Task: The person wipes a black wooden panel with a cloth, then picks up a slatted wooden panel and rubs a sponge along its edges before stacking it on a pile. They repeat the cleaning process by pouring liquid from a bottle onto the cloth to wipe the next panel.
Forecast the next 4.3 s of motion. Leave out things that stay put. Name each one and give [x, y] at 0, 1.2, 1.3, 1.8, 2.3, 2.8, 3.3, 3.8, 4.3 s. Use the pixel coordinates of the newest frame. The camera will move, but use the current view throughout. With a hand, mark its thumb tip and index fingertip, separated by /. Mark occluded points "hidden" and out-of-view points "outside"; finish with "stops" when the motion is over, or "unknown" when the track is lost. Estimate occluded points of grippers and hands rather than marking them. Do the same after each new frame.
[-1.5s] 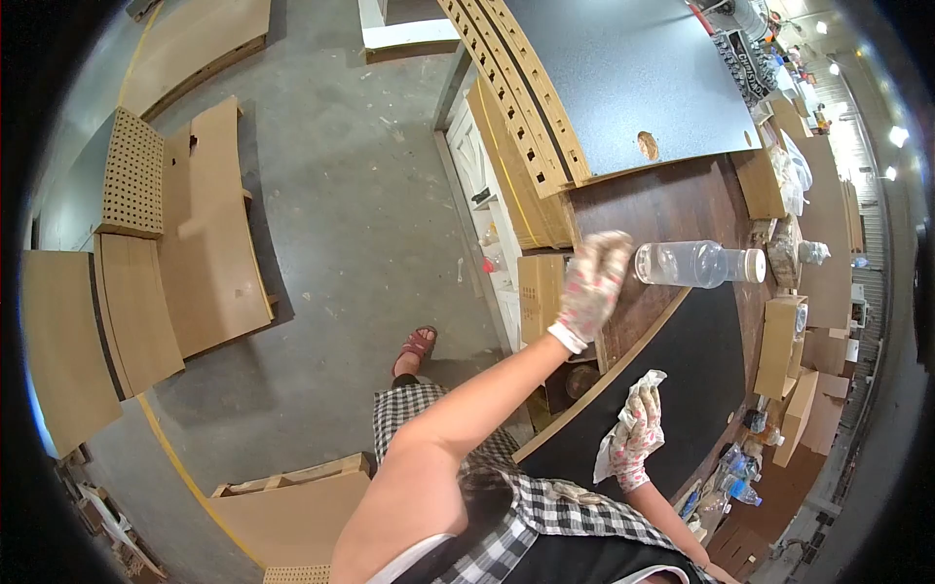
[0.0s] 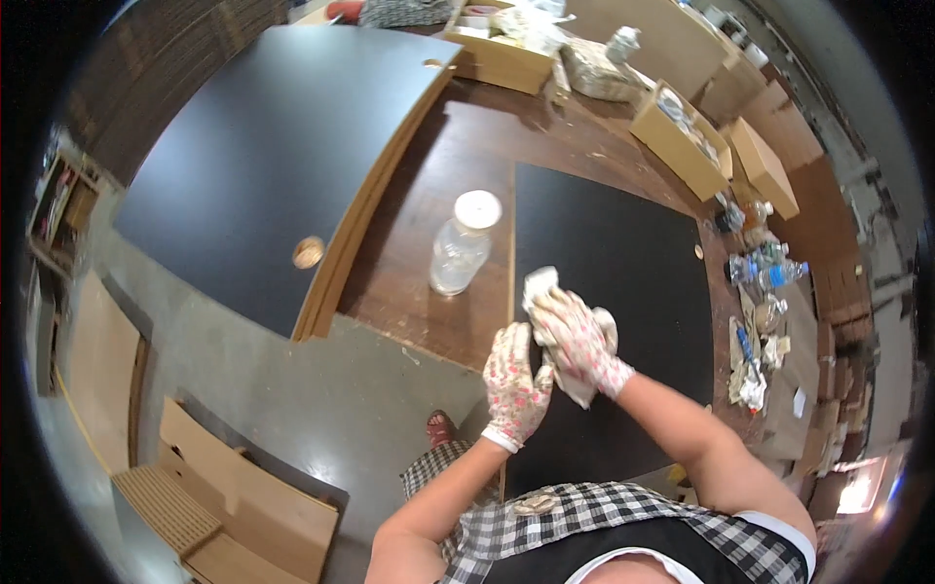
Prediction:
white wiping cloth: [567, 333] [654, 351] [655, 370] [647, 387] [723, 252] [614, 461] [699, 485] [722, 459] [789, 404]
left hand: [548, 365]/[524, 329] [520, 365]/[510, 323] [517, 363]/[508, 323] [503, 357]/[494, 321] unknown
right hand: [550, 343]/[536, 308] [597, 342]/[607, 301] [600, 370]/[603, 327] [579, 404]/[578, 371] [675, 229]/[690, 214] [559, 456]/[560, 437] [707, 465]/[705, 458] [702, 437]/[703, 430] [737, 391]/[740, 374]

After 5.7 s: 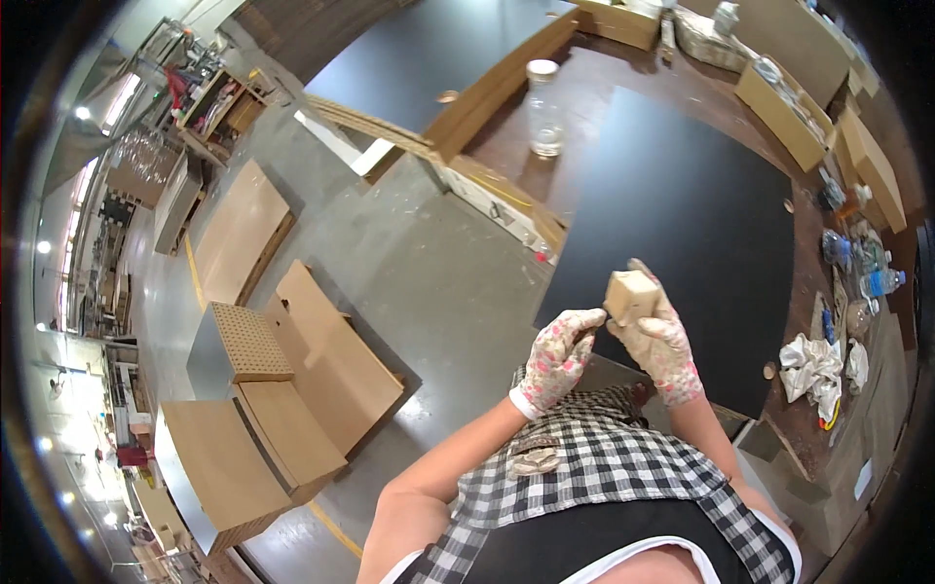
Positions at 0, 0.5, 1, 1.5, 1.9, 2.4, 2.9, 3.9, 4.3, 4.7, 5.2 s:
small beige sponge block: [631, 296] [481, 200] [463, 158] [459, 208] [476, 187] [477, 169] [481, 158] [463, 153] [484, 159] [447, 149] [415, 176]
left hand: [591, 335]/[600, 318] [435, 265]/[445, 251] [377, 145]/[384, 130] [417, 140]/[435, 97] [429, 115]/[445, 91] [462, 99]/[484, 84] [464, 99]/[484, 85] stops
right hand: [646, 323]/[632, 265] [502, 223]/[507, 179] [480, 174]/[495, 155] [455, 221]/[493, 215] [464, 198]/[503, 189] [467, 170]/[489, 161] [473, 155]/[495, 146] [459, 155]/[470, 143] [480, 157]/[498, 151] [443, 146]/[461, 145] [410, 175]/[428, 171]

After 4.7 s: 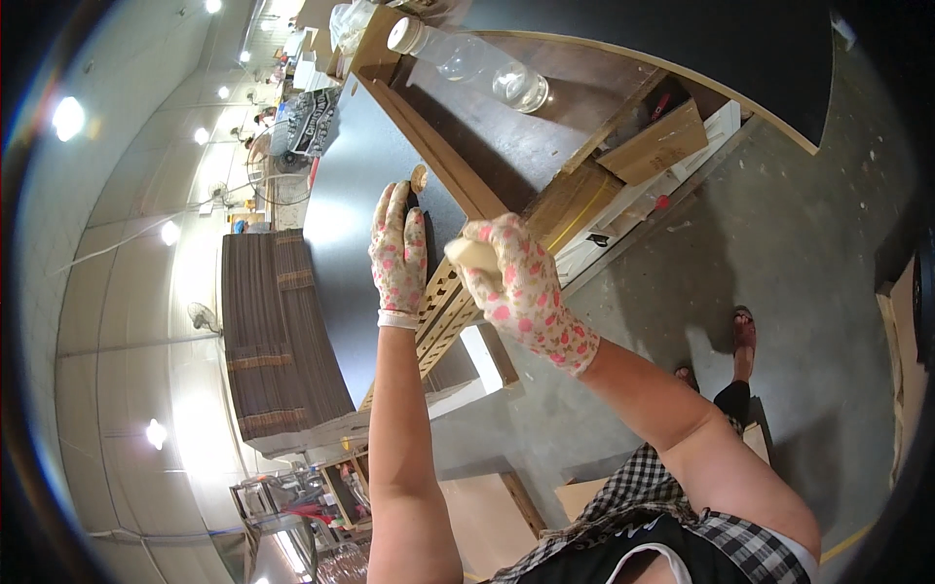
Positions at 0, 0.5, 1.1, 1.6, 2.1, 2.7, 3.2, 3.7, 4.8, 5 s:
small beige sponge block: [472, 254] [503, 323] [630, 380] [821, 292] hidden hidden hidden hidden hidden hidden
clear bottle with white cap: [472, 64] [472, 64] [472, 64] [472, 64] [472, 64] [472, 64] [472, 64] [472, 64] outside outside
left hand: [415, 213]/[403, 184] [412, 210]/[403, 184] [481, 235]/[459, 191] [469, 230]/[450, 204] [650, 60]/[621, 32] [658, 49]/[617, 31] [676, 39]/[639, 33] [639, 52]/[600, 69] outside outside
right hand: [469, 265]/[474, 232] [500, 333]/[504, 304] [624, 393]/[624, 362] [827, 296]/[825, 268] unknown

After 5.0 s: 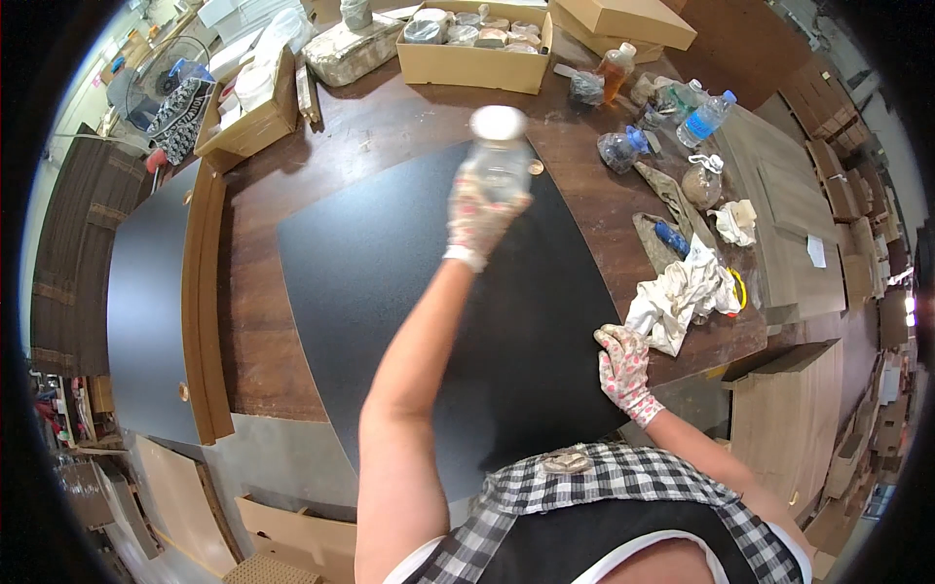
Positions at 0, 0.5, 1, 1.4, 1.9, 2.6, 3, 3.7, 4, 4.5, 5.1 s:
black panel with slatted wooden face: [450, 314] [450, 314] [450, 314] [450, 314] [445, 320] [479, 327] [407, 174] [331, 61] [334, 74] [358, 93] [369, 142]
clear bottle with white cap: [500, 158] [429, 159] [223, 298] [233, 298] stops
left hand: [523, 193]/[497, 160] [470, 186]/[434, 158] [265, 293]/[230, 299] [274, 415]/[265, 412] [345, 445]/[345, 438] [291, 458]/[289, 428] [129, 536]/[139, 430] [186, 235]/[179, 219] [178, 251]/[188, 238] [201, 316]/[217, 310] [251, 404]/[258, 374]
right hand: [604, 354]/[600, 336] [603, 355]/[598, 340] [609, 350]/[603, 334] [540, 327]/[552, 282] [599, 300]/[592, 291] [701, 304]/[681, 284] [719, 117]/[701, 134] [557, 43]/[568, 20] [578, 41]/[556, 37] [647, 123]/[620, 108] [657, 180]/[630, 176]

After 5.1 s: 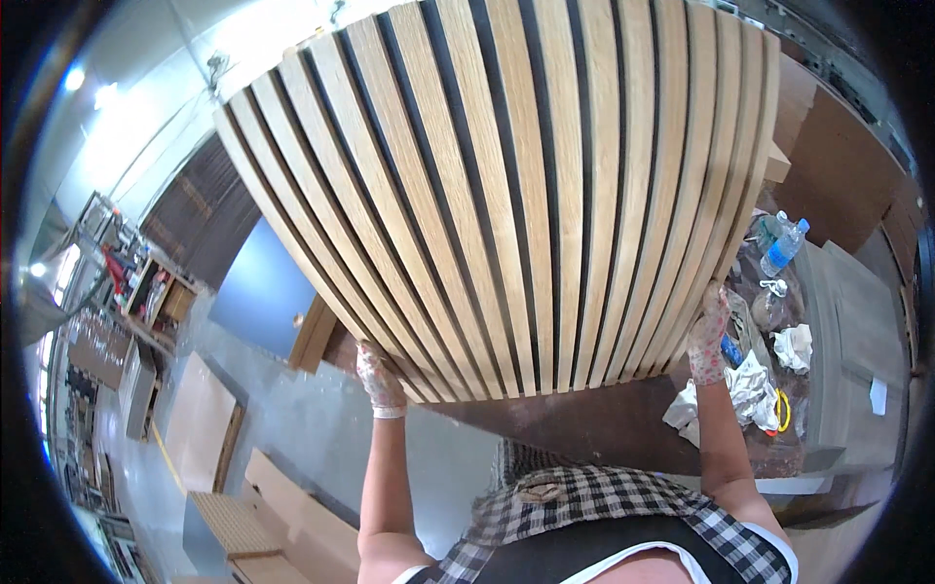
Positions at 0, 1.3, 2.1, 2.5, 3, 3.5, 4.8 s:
black panel with slatted wooden face: [519, 212] [293, 401] [286, 344] [304, 332] [309, 325] [310, 315] [341, 267]
left hand: [358, 346]/[373, 333] [216, 472]/[223, 479] [200, 366]/[209, 369] [215, 343]/[227, 340] [221, 334]/[230, 328] [207, 372]/[216, 360] [242, 302]/[248, 298]
right hand: [712, 283]/[695, 280] [373, 364]/[380, 365] [349, 321]/[349, 327] [370, 322]/[370, 326] [368, 321]/[377, 324] [418, 365]/[428, 354] [389, 314]/[405, 313]

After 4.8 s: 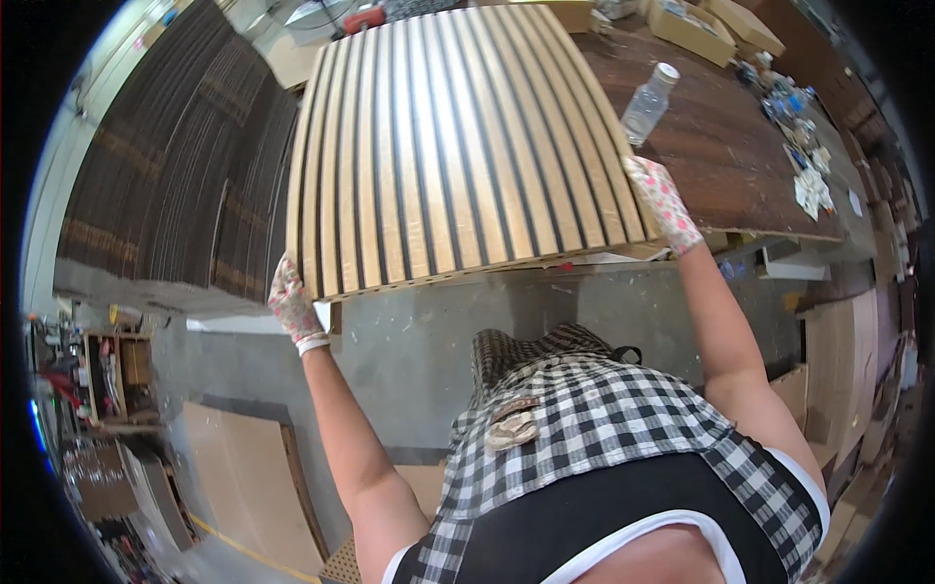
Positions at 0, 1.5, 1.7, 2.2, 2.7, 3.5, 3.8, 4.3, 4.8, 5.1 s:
black panel with slatted wooden face: [453, 139] [403, 143] stops
white wiping cloth: [812, 191] [812, 191] [812, 191] [812, 191] [812, 191] [812, 191] [812, 191] [825, 173] [749, 91] [608, 21]
clear bottle with white cap: [647, 105] [647, 105] [647, 105] [647, 105] [654, 63] [592, 20] [594, 31] [594, 31] [594, 31] hidden
left hand: [288, 259]/[289, 251] [254, 230]/[238, 227] [380, 125]/[360, 115] [512, 108]/[494, 81] [509, 118]/[498, 84] [507, 118]/[486, 109] [501, 105]/[476, 96] [477, 116]/[464, 104] [439, 116]/[427, 102] [394, 201]/[368, 187]
right hand: [629, 163]/[625, 163] [601, 173]/[592, 165] [625, 169]/[624, 156] [630, 113]/[654, 88] [643, 53]/[661, 51] [606, 40]/[613, 19] [770, 125]/[775, 118] [840, 171]/[842, 172] [757, 72]/[743, 57] outside

